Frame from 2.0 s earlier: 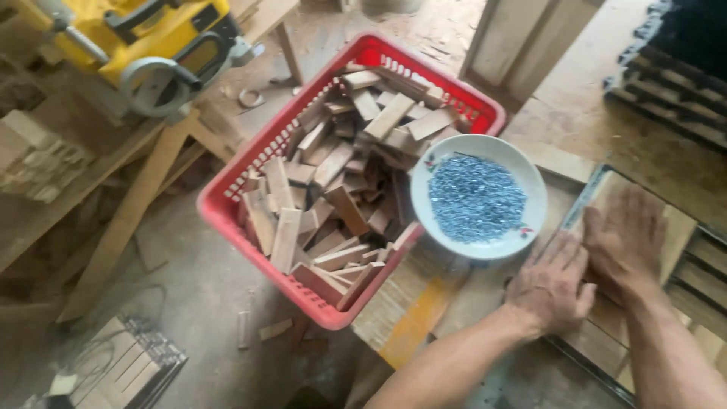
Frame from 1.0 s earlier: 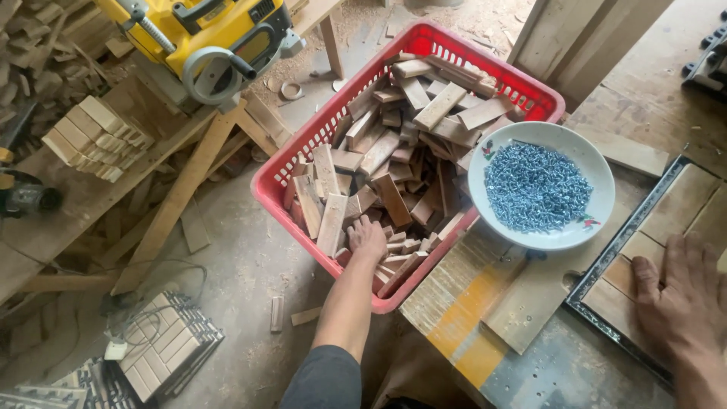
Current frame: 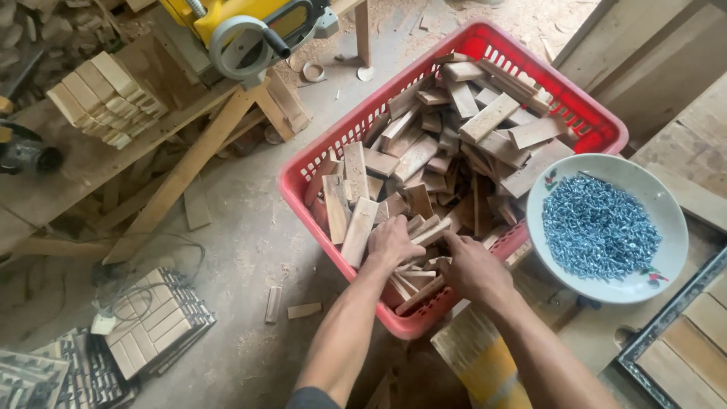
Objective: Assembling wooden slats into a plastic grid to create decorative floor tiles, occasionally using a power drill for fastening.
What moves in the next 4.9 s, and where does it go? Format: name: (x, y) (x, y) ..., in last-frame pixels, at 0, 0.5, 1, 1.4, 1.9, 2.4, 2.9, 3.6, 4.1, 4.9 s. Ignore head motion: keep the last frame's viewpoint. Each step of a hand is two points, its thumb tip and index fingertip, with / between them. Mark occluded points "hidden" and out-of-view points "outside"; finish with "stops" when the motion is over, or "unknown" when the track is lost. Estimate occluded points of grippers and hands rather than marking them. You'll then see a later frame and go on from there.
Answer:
wooden slat: (432, 233) (427, 213) (455, 201) (438, 223) (721, 353) outside outside outside outside outside
wooden slat: hidden (407, 213) (402, 219) (422, 223) outside outside outside outside outside outside
wooden slat: hidden hidden (409, 249) (415, 254) (545, 323) (685, 397) outside (684, 399) outside outside
left hand: (421, 252)/(403, 233) (440, 225)/(439, 213) (391, 217)/(413, 204) (430, 239)/(433, 211) outside outside outside outside outside outside
right hand: (438, 268)/(440, 241) (414, 265)/(443, 204) (452, 240)/(465, 203) (438, 267)/(444, 227) (683, 387)/(702, 342) outside outside outside outside outside

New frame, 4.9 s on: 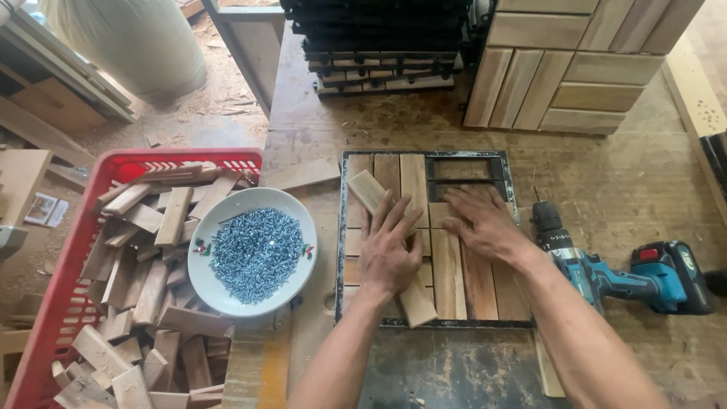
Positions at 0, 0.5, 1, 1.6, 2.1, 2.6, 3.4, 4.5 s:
wooden slat: (466, 215) (473, 197) (460, 210) (466, 218) (471, 215) (476, 213) (471, 218) (471, 218)
left hand: (421, 236)/(425, 212) (419, 238)/(425, 214) (417, 235)/(422, 213) (418, 236)/(422, 214) (419, 236)/(422, 214) (418, 235)/(420, 215) (420, 235)/(415, 212) (362, 237)/(346, 202)
right hand: (442, 223)/(441, 199) (501, 194)/(504, 206) (455, 227)/(451, 204) (459, 234)/(451, 223) (434, 227)/(451, 209) (432, 239)/(449, 215) (427, 240)/(453, 210) (372, 240)/(393, 207)

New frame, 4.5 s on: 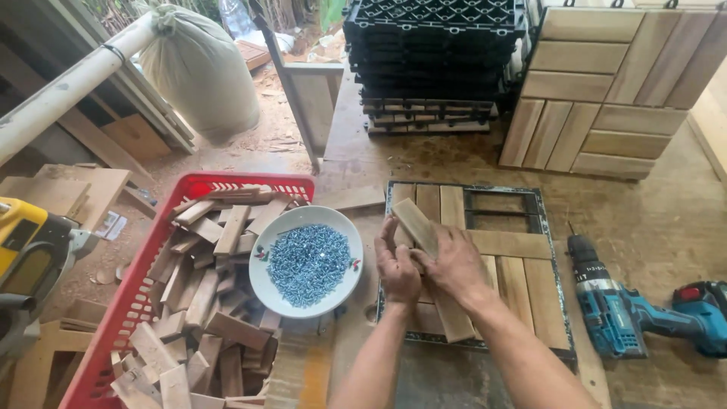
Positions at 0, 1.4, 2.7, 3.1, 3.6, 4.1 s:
wooden slat: (507, 244) (542, 232) (509, 241) stops
wooden slat: (418, 226) (451, 183) (423, 200) stops
wooden slat: (450, 309) (450, 309) (450, 309) (450, 309) (465, 278) (506, 218)
left hand: (406, 249)/(393, 217) (449, 199)/(441, 195) (483, 275)/(477, 239) (451, 260)/(466, 233) (449, 266)/(452, 232) (475, 213)/(477, 203)
right hand: (414, 255)/(433, 228) (555, 252)/(557, 220) (482, 279)/(494, 246) (493, 289)/(494, 259) (464, 304)/(475, 285) (537, 209)/(535, 202)

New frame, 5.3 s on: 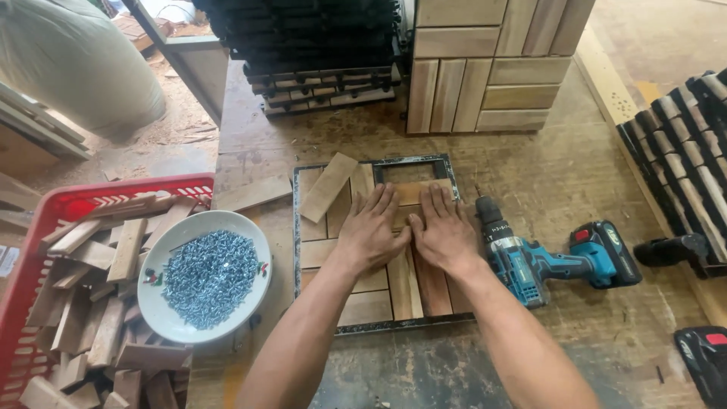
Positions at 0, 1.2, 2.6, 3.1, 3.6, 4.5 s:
wooden slat: (328, 186) (284, 243) (159, 336) stops
brown wooden slat: (153, 356) (153, 356) (153, 356) (160, 370) (158, 343) (387, 251)
left hand: (410, 231)/(397, 197) (243, 270)/(280, 268) outside (124, 400)/(140, 408) outside/(129, 374) (368, 287)/(368, 260)
right hand: (409, 217)/(424, 191) (295, 269)/(300, 232) (242, 366)/(235, 344) (250, 368)/(238, 343) (178, 403)/(180, 358) (399, 261)/(376, 249)

